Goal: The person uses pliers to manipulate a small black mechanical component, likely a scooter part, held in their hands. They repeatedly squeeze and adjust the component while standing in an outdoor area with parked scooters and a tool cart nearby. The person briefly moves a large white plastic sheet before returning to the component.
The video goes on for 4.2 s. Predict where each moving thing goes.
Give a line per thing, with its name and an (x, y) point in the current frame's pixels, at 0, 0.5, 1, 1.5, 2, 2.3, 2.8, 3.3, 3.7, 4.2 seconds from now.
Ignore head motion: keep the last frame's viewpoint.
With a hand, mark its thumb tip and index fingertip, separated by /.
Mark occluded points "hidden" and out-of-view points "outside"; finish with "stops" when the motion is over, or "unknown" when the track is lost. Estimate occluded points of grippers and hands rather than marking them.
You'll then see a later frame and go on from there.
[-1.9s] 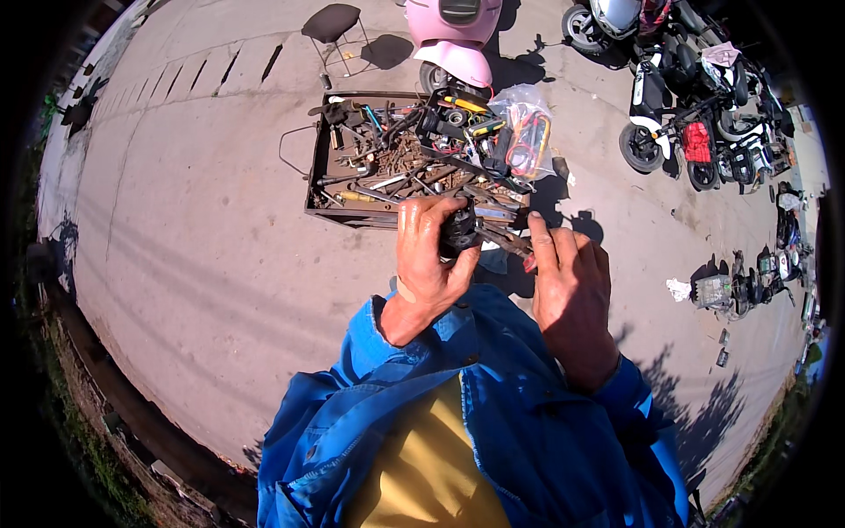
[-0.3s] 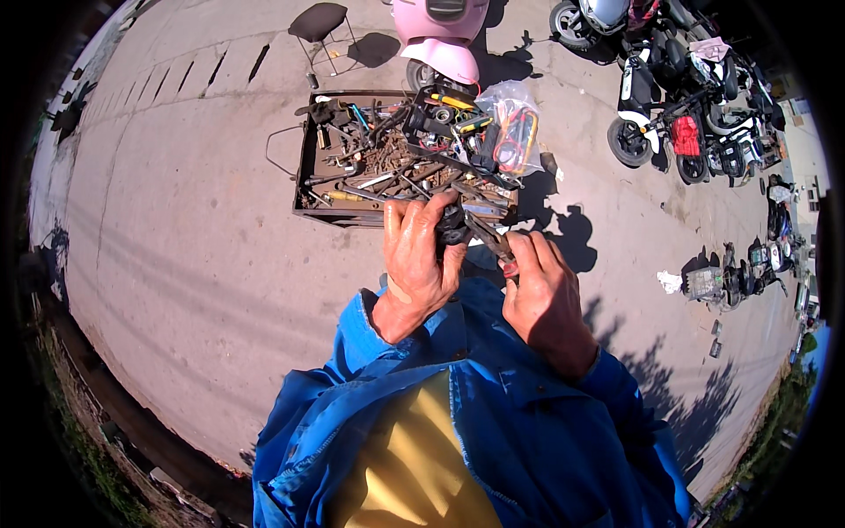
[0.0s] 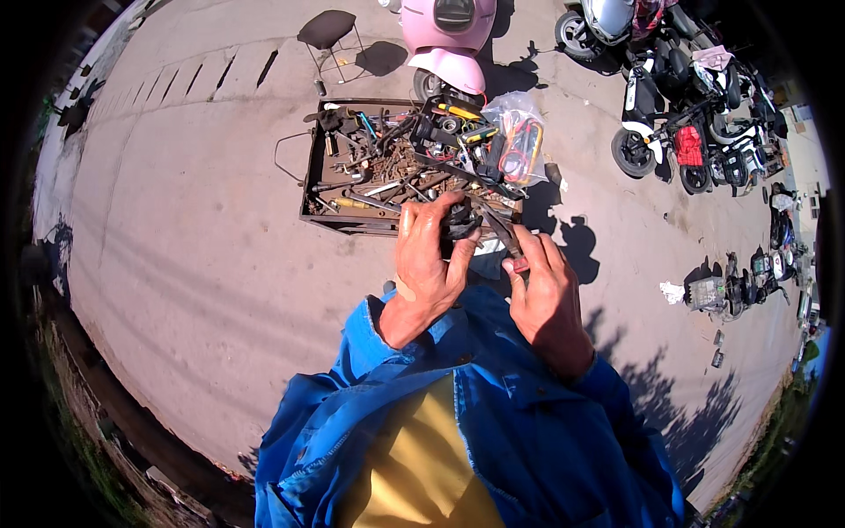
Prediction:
small black mechanical component: (458, 220) (472, 231) (466, 231) (470, 235) (468, 236) (465, 235) (452, 223) (462, 208) (467, 204) (463, 200)
red-handled needle-nose pliers: (511, 247) (527, 231) (540, 239) (545, 246) (540, 249) (538, 248) (540, 228) (531, 190) (533, 192) (528, 199)
left hand: (473, 235)/(458, 197) (471, 248)/(459, 209) (454, 250)/(437, 210) (452, 246)/(428, 219) (445, 244)/(418, 216) (439, 243)/(418, 218) (423, 227)/(416, 198) (436, 212)/(434, 196) (439, 211)/(435, 201) (438, 211)/(445, 210)
right hand: (516, 265)/(520, 231) (504, 241)/(500, 224) (496, 254)/(506, 228) (492, 265)/(512, 230) (486, 273)/(506, 234) (483, 275)/(506, 236) (483, 255)/(505, 216) (494, 205)/(507, 181) (497, 208)/(507, 183) (490, 213)/(499, 189)

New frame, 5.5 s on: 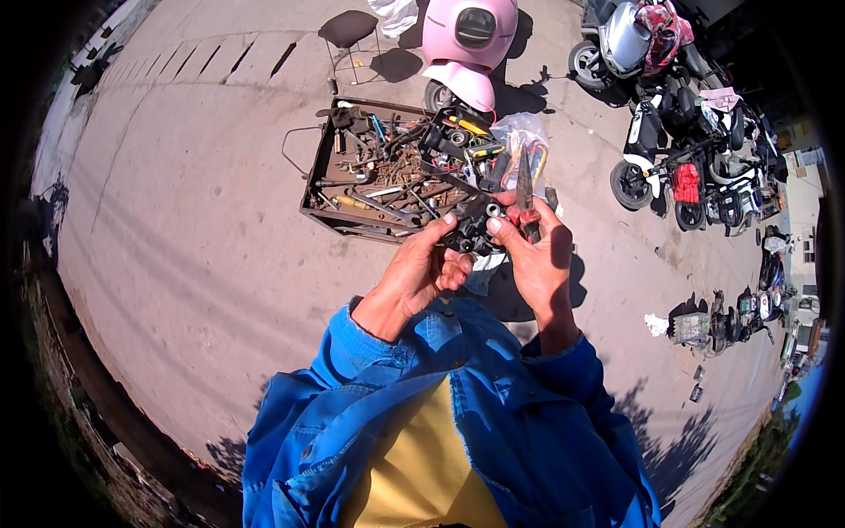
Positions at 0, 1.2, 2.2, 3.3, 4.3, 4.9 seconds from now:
small black mechanical component: (474, 224) (494, 231) (479, 228) (474, 231) (466, 236) (471, 228)
red-handled needle-nose pliers: (526, 206) (542, 219) (530, 215) (522, 223) (508, 227) (500, 229)
left hand: (448, 213)/(459, 234) (457, 221)/(478, 235) (457, 232)/(465, 232) (446, 232)/(454, 231) (455, 229)/(471, 215) (460, 232)/(469, 209)
right hand: (492, 222)/(500, 201) (502, 237)/(517, 216) (490, 231)/(505, 212) (496, 228)/(501, 214) (492, 228)/(490, 219) (494, 227)/(486, 224)

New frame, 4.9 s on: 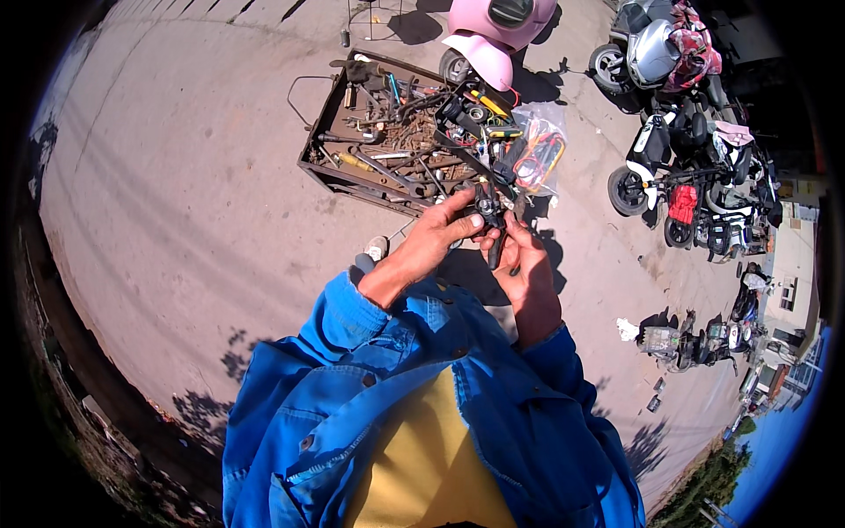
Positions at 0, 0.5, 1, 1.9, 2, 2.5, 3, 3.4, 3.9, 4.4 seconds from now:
left hand: (482, 217)/(491, 193) (492, 229)/(486, 188) (492, 230)/(479, 183) (499, 253)/(489, 186) (499, 255)/(492, 188) (498, 254)/(499, 197) (501, 253)/(500, 195) (500, 252)/(497, 191) (501, 256)/(494, 188) (507, 259)/(495, 188)
right hand: (511, 215)/(503, 211) (515, 216)/(503, 207) (512, 217)/(495, 206) (516, 212)/(499, 199) (517, 212)/(501, 199) (519, 209)/(517, 203) (523, 209)/(522, 202) (521, 209)/(522, 203) (520, 219)/(522, 209) (518, 228)/(509, 206)

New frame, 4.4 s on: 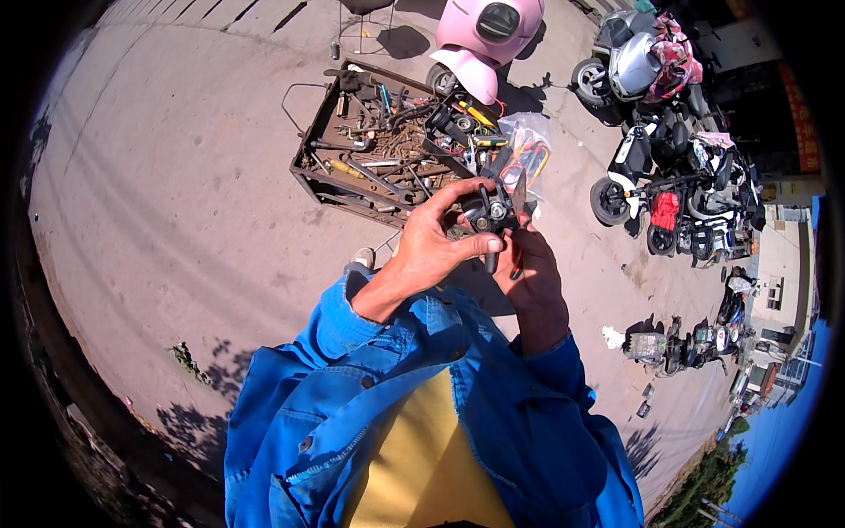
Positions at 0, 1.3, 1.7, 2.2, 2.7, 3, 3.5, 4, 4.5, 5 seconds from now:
left hand: (501, 250)/(488, 185) (499, 258)/(491, 193) (498, 262)/(492, 199) (496, 262)/(494, 199) (495, 256)/(492, 194) (498, 254)/(494, 192) (498, 245)/(489, 187) (495, 238)/(487, 195) (498, 247)/(490, 200) (503, 256)/(498, 201)

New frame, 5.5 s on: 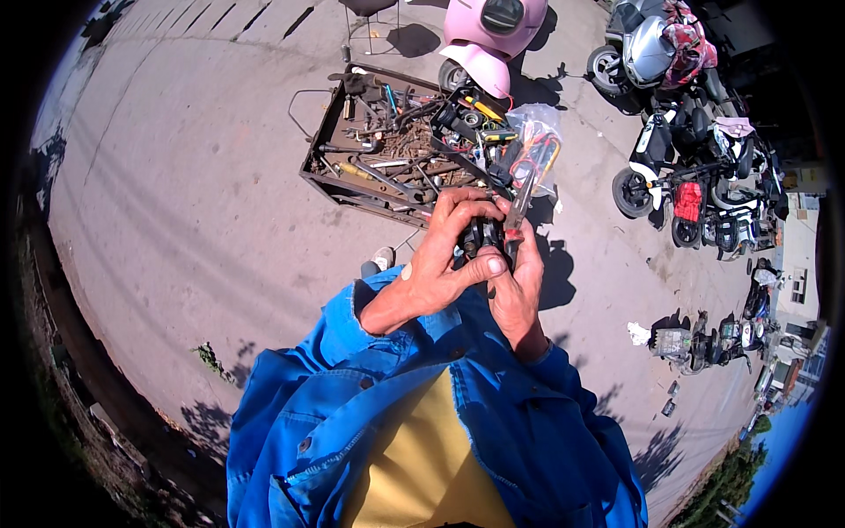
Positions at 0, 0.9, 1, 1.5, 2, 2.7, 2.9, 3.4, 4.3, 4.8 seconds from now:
small black mechanical component: (482, 238) (491, 240) (487, 241) (465, 227) (455, 229) (461, 227) (464, 226) (463, 228) (398, 233) (388, 249)
red-handled needle-nose pliers: (514, 228) (520, 228) (517, 230) (504, 237) (502, 243) (500, 242) (501, 243) (499, 246) (485, 220) (469, 201)
left hand: (505, 272)/(498, 217) (512, 286)/(508, 217) (504, 279)/(504, 218) (461, 212)/(483, 220) (432, 195)/(472, 217) (439, 199)/(484, 218) (442, 201)/(486, 220) (442, 206)/(482, 225) (378, 218)/(401, 223) (367, 238)/(389, 239)
right hand: (490, 253)/(503, 205) (500, 249)/(500, 216) (505, 244)/(497, 221) (486, 245)/(481, 220) (486, 250)/(481, 221) (493, 248)/(486, 220) (495, 248)/(486, 222) (493, 251)/(482, 227) (481, 240)/(488, 216) (461, 221)/(472, 197)

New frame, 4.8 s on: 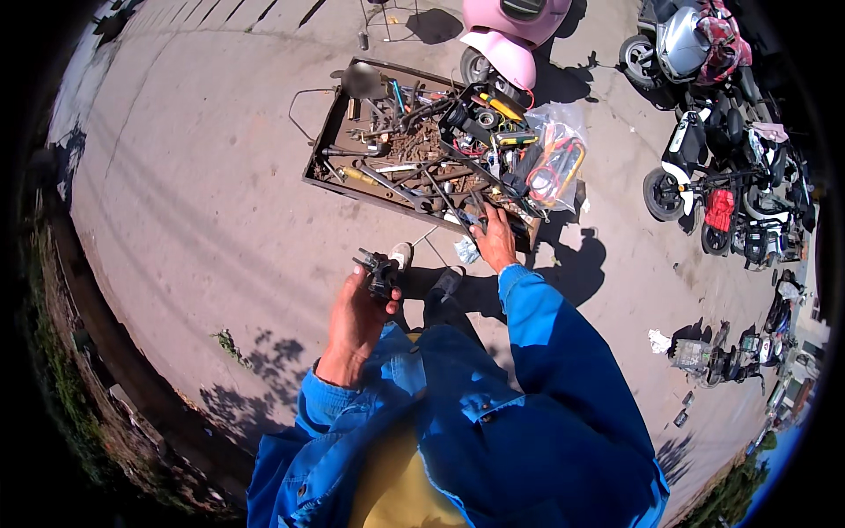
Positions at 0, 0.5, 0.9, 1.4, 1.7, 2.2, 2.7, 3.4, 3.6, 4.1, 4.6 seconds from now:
small black mechanical component: (380, 275) (383, 275) (378, 275) (394, 254) (418, 234) (495, 249) (465, 251) (473, 251) (480, 258) (486, 278) (477, 284)
red-handled needle-nose pliers: (481, 211) (463, 198) stops
black-handled pliers: hidden hidden hidden (519, 208) (566, 229) (561, 352) (513, 345) (527, 334) (533, 336) (533, 339) (520, 343)
left hand: (357, 264)/(384, 261) (361, 265)/(386, 260) (362, 270)/(382, 263) (396, 262)/(404, 248) (418, 243)/(423, 222) (492, 274)/(503, 228) (467, 287)/(496, 237) (472, 290)/(497, 242) (477, 296)/(503, 247) (484, 308)/(510, 270) (473, 312)/(497, 278)
right hand: (474, 230)/(486, 204) (494, 223)/(499, 200) (509, 230)/(512, 213) (508, 228)/(513, 215) (554, 238)/(543, 226) (544, 365)/(551, 333) (494, 389)/(505, 349) (527, 383)/(543, 328) (533, 381)/(550, 326) (528, 385)/(543, 349) (516, 386)/(534, 336)

